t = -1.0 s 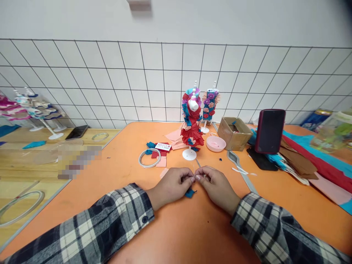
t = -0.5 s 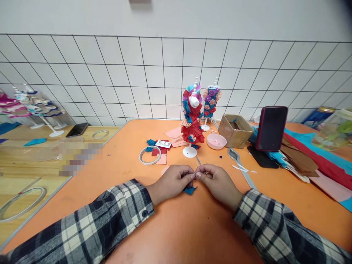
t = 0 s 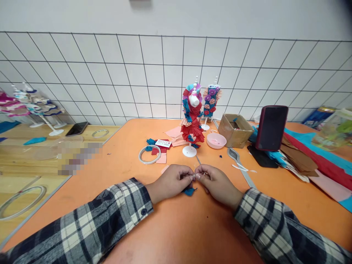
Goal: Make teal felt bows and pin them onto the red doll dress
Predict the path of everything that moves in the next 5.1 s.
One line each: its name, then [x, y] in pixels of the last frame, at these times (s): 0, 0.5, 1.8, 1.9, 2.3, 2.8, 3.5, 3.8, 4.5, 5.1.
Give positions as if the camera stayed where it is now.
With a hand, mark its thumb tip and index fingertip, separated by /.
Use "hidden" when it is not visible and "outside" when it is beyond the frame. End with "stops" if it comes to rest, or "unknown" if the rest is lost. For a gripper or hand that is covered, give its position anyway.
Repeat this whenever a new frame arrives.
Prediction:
teal felt piece: [189, 191] [184, 192] [186, 201] stops
small white tape strip: hidden [195, 179] [196, 172] [196, 173] [196, 173] [196, 176] [195, 178] [194, 179] [193, 172] [194, 177]
left hand: [195, 178]/[192, 186] [189, 182]/[191, 185] [198, 176]/[199, 163] [198, 180]/[199, 158] [196, 175]/[199, 173] [194, 173]/[194, 173] [198, 179]/[192, 180] [193, 170]/[191, 171] [196, 174]/[195, 175] [194, 179]/[195, 182]
right hand: [197, 175]/[196, 179] [199, 178]/[202, 181] [201, 171]/[201, 174] [200, 172]/[200, 175] [198, 174]/[198, 179] [206, 164]/[199, 163] [197, 178]/[195, 178] [200, 181]/[198, 181] [197, 172]/[199, 167] [197, 174]/[194, 175]

